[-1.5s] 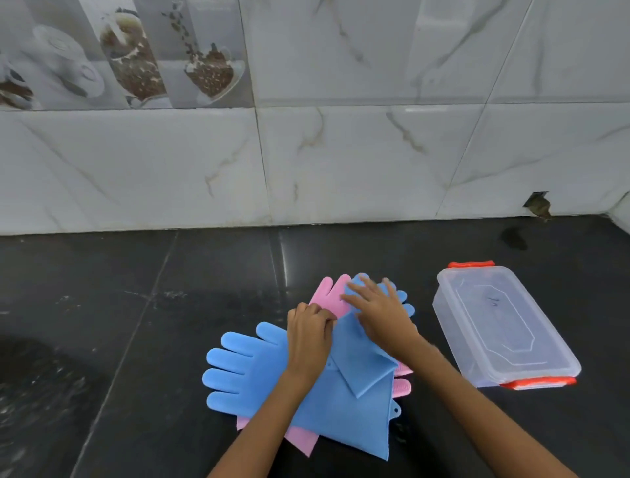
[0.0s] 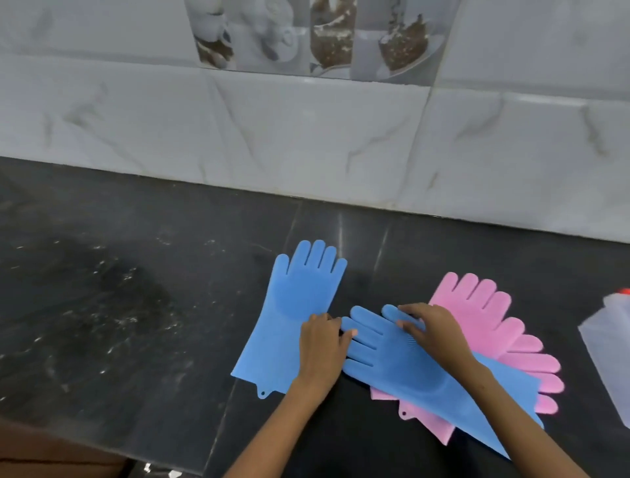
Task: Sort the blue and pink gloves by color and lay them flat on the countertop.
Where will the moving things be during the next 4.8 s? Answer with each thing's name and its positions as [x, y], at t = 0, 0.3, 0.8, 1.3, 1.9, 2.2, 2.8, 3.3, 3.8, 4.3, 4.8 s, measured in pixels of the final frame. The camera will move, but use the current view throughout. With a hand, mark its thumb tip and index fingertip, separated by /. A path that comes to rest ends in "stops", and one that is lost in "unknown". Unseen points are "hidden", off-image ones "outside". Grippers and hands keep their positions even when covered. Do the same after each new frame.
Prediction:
blue silicone glove: [285, 317] [285, 317] [285, 317] [285, 317] [236, 321] [251, 319] stops
blue silicone glove: [433, 376] [439, 380] [325, 326] [320, 326] [300, 309] stops
pink silicone glove: [467, 335] [467, 335] [467, 335] [467, 335] [467, 335] [467, 335] [467, 335] [477, 364] [486, 371] [402, 352] [406, 353]
pink silicone glove: [514, 365] [514, 365] [514, 365] [514, 365] [514, 365] [514, 365] [514, 365] [425, 404] [489, 370] [462, 382] [473, 373]
left hand: [353, 324]/[345, 323] [357, 316]/[355, 317] [288, 231]/[287, 221] [319, 317]/[311, 290] [296, 299]/[298, 273] [330, 304]/[336, 287] [402, 334]/[403, 316] [406, 368]/[423, 376] [434, 339]/[442, 334] [431, 351]/[437, 321] [439, 362]/[433, 327]
right hand: [401, 323]/[400, 310] [402, 317]/[398, 308] [340, 264]/[341, 260] [326, 320]/[319, 295] [309, 307]/[307, 285] [394, 336]/[388, 317] [475, 353]/[488, 332] [493, 325]/[482, 319] [502, 376]/[498, 359] [471, 361]/[483, 336] [462, 344]/[489, 322]

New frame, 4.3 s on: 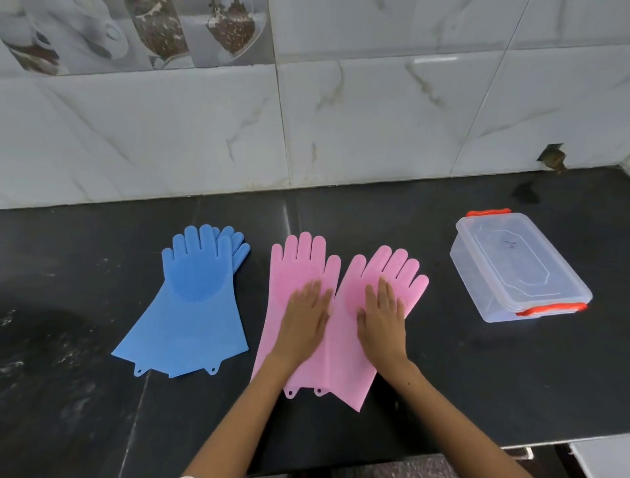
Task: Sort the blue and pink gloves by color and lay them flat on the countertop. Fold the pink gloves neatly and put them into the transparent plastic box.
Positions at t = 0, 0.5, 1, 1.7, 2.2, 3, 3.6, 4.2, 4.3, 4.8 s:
pink silicone glove: [364, 325] [372, 315] [381, 307] [397, 309] [396, 311] [396, 311] [401, 320] [366, 297] [337, 297] [304, 314]
left hand: [326, 306]/[329, 279] [336, 314]/[327, 285] [327, 312]/[324, 284] [339, 318]/[334, 288] [336, 315]/[334, 286] [360, 295]/[359, 286] [427, 275]/[414, 272] [342, 255]/[347, 255] [307, 260]/[310, 260] [274, 283]/[269, 283]
right hand: [363, 305]/[372, 281] [357, 293]/[378, 267] [353, 290]/[363, 264] [372, 295]/[374, 268] [373, 294]/[377, 266] [424, 321]/[430, 305] [440, 346]/[438, 338] [371, 329]/[367, 313] [332, 335]/[330, 320] [335, 292]/[337, 287]

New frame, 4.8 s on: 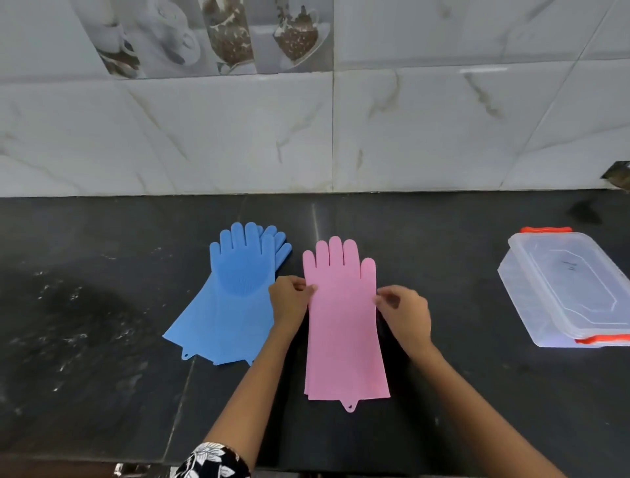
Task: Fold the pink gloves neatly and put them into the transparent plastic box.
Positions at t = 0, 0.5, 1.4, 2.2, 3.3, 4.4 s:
pink silicone glove: [341, 325] [338, 318] [378, 318] [377, 317] [374, 281] [376, 301]
pink silicone glove: [343, 317] [339, 313] [379, 312] [377, 314] [372, 272] [375, 293]
left hand: [315, 284]/[310, 284] [311, 277]/[304, 273] [349, 296]/[342, 288] [343, 325]/[358, 315] [341, 296]/[343, 292] [366, 283]/[358, 257]
right hand: [377, 299]/[378, 293] [368, 282]/[374, 277] [412, 304]/[416, 296] [419, 330]/[402, 318] [406, 294]/[404, 289] [370, 285]/[367, 262]

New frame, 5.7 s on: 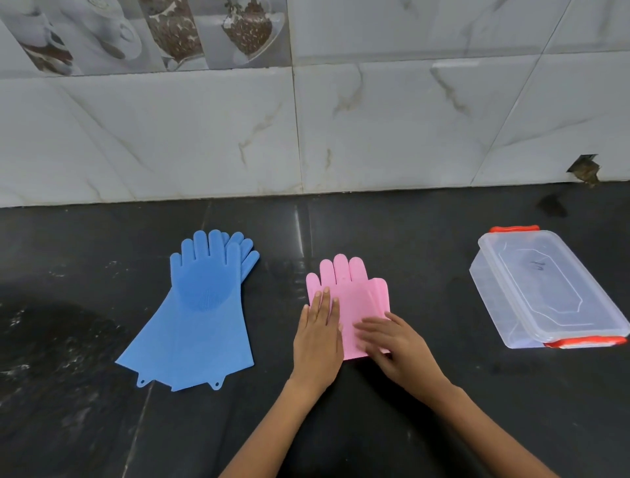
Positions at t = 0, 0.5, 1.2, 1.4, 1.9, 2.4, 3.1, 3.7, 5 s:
transparent plastic box with red latches: [537, 298] [537, 298] [534, 296] [511, 295] [494, 315] [487, 308] [484, 310] [480, 311] [487, 321]
transparent plastic lid: [551, 284] [551, 284] [555, 284] [529, 284] [512, 302] [506, 294] [502, 296] [498, 297] [513, 310]
left hand: [339, 320]/[332, 289] [344, 313]/[340, 282] [448, 302]/[457, 287] [477, 292]/[482, 268] [516, 300]/[500, 263] [509, 293]/[497, 256] [437, 271]/[415, 250] [416, 283]/[411, 263] [478, 359]/[422, 264]
right hand: [361, 344]/[353, 329] [364, 308]/[367, 277] [502, 302]/[517, 267] [500, 317]/[494, 285] [563, 297]/[564, 276] [573, 295]/[566, 313] [484, 270]/[481, 244] [484, 271]/[480, 244] [503, 348]/[473, 290]

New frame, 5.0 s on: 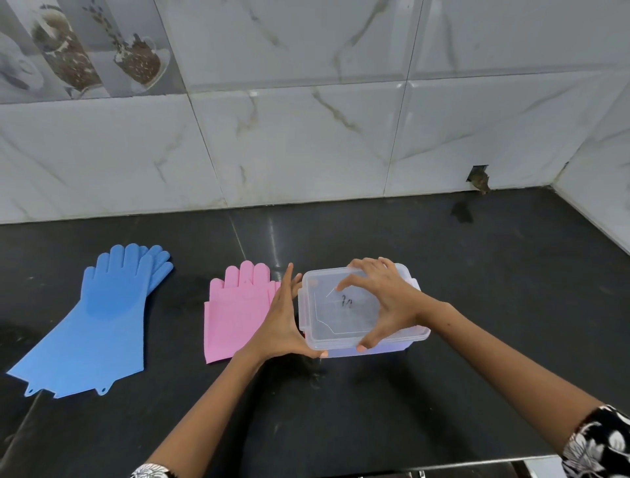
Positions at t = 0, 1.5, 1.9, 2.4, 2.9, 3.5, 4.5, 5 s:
pink silicone glove: [237, 318] [237, 318] [237, 318] [237, 318] [237, 318] [237, 318] [237, 318] [248, 308]
transparent plastic box with red latches: [361, 317] [357, 316] [357, 316] [357, 316] [354, 311] [383, 291] [396, 293] [396, 293]
transparent plastic lid: [360, 304] [370, 293] [363, 236] [337, 245] stops
left hand: [335, 351]/[297, 267] [336, 311]/[317, 283] [282, 240]/[304, 235] [285, 219]/[306, 236] [337, 293]/[315, 263] [368, 273]/[347, 246] [292, 305]/[288, 283] [229, 355]/[227, 349]
right hand: [350, 338]/[337, 288] [441, 301]/[429, 284] [429, 241]/[426, 225] [379, 244]/[380, 246] [377, 290]/[376, 266] [405, 275]/[412, 248] [339, 303]/[333, 292] [250, 360]/[246, 342]

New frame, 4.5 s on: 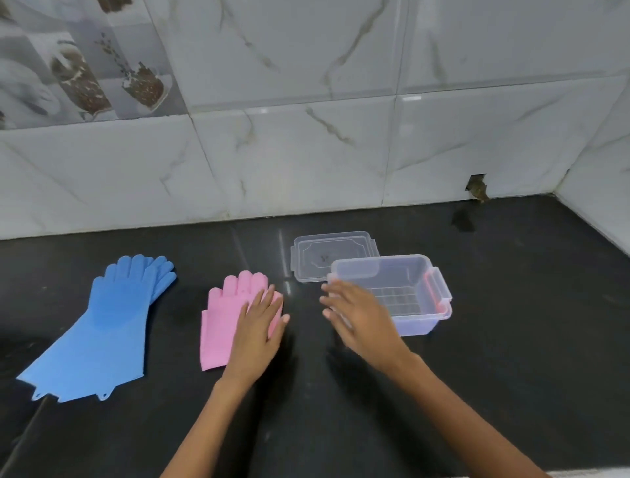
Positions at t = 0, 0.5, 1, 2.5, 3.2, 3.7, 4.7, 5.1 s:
pink silicone glove: [230, 326] [242, 316] [273, 340] [267, 340] [363, 275] [394, 285] [384, 301] [387, 308]
pink silicone glove: [233, 316] [242, 310] [267, 338] [259, 340] [354, 276] [386, 286] [379, 304] [382, 311]
left hand: [285, 313]/[282, 291] [224, 362]/[223, 357] [311, 344]/[307, 349] [220, 340]/[220, 313] [307, 274]/[307, 241] [357, 295]/[346, 268] [349, 294]/[353, 288] [375, 289]/[385, 277]
right hand: [329, 311]/[324, 300] [245, 367]/[241, 349] [328, 348]/[315, 330] [298, 342]/[300, 318] [399, 280]/[396, 253] [435, 287]/[428, 265] [394, 318]/[389, 297] [397, 297]/[390, 291]

